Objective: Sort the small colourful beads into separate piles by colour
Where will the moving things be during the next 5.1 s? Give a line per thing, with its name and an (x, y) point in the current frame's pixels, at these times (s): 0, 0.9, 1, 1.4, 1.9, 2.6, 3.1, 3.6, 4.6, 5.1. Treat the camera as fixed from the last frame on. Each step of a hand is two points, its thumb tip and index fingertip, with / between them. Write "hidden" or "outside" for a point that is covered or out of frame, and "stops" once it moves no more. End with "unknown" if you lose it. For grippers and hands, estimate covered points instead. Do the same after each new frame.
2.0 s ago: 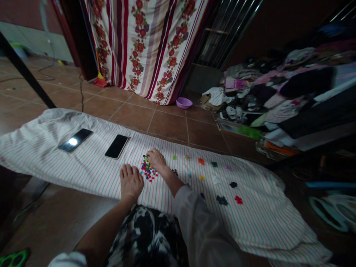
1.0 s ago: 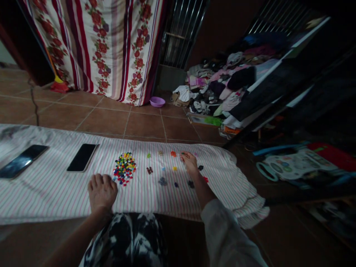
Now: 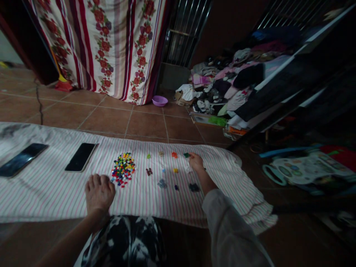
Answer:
dark green bead: hidden hidden hidden hidden hidden (118, 157) (118, 157) (153, 153) (189, 156) hidden
right hand: (191, 158)/(187, 154) (181, 154)/(177, 151) (174, 154)/(170, 151) (126, 162)/(122, 163) (122, 158)/(120, 159) (121, 157)/(121, 157) (120, 158)/(119, 159) (155, 155)/(152, 153) (190, 158)/(188, 154) (189, 159)/(188, 153)

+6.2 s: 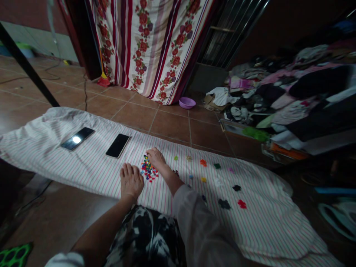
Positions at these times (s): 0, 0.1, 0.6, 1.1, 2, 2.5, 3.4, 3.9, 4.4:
brown bead: hidden hidden (148, 152) (152, 153) (173, 167) (174, 169) hidden hidden hidden
right hand: (150, 154)/(146, 154) (149, 154)/(146, 154) (150, 153)/(147, 153) (154, 156)/(150, 154) (174, 169)/(171, 166) (178, 170)/(173, 169) (180, 170)/(172, 169) (156, 159)/(153, 158) (147, 155)/(145, 155)

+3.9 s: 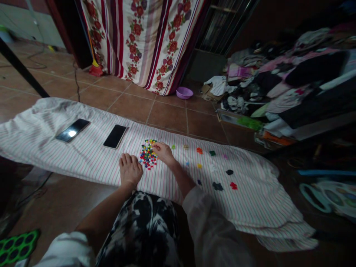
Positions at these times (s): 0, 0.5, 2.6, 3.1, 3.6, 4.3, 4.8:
right hand: (154, 148)/(151, 147) (145, 145)/(143, 145) (235, 171)/(233, 168) (236, 177)/(233, 172) unknown

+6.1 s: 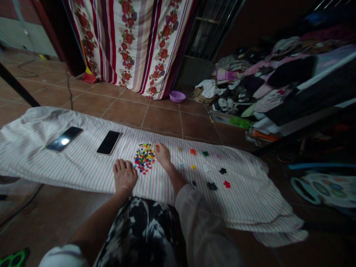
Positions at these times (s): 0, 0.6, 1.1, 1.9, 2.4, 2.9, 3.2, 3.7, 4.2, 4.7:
light green bead: (156, 146) (169, 149) (169, 151) hidden hidden hidden hidden hidden hidden hidden
light green bead: hidden hidden hidden hidden hidden hidden (149, 147) (149, 147) (170, 150) (170, 151)
right hand: (156, 148)/(154, 147) (172, 153)/(168, 149) (172, 153)/(168, 150) (169, 153)/(168, 149) (168, 153)/(165, 149) (152, 151)/(148, 150) (150, 150)/(148, 150) (149, 149)/(148, 149) (170, 152)/(168, 149) (172, 154)/(168, 150)

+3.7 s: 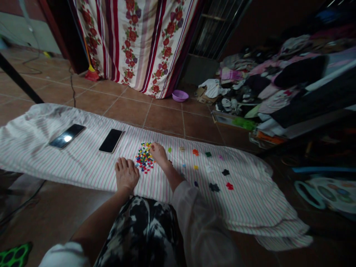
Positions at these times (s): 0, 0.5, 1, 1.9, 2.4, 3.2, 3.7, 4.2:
light green bead: (151, 146) (172, 149) (172, 151) hidden hidden hidden hidden hidden
light green bead: hidden hidden hidden hidden hidden (144, 144) (149, 142) (172, 149)
right hand: (152, 148)/(150, 148) (172, 151)/(170, 148) (174, 153)/(170, 149) (170, 153)/(169, 147) (170, 152)/(169, 147) (147, 145)/(143, 144) (151, 144)/(148, 144) (173, 151)/(170, 149)

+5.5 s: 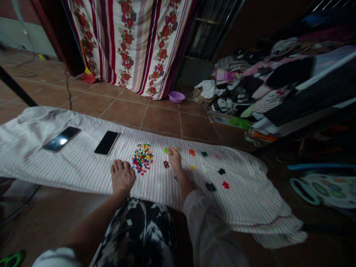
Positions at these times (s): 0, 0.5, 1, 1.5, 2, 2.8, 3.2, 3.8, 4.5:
yellow bead: hidden hidden hidden hidden hidden hidden (142, 142) (154, 144) (174, 153)
right hand: (170, 154)/(166, 148) (171, 153)/(167, 148) (170, 153)/(167, 147) (155, 147)/(151, 146) (145, 144)/(142, 145) (144, 144)/(142, 145) (144, 143)/(143, 143) (154, 146)/(153, 145) (174, 156)/(173, 154)

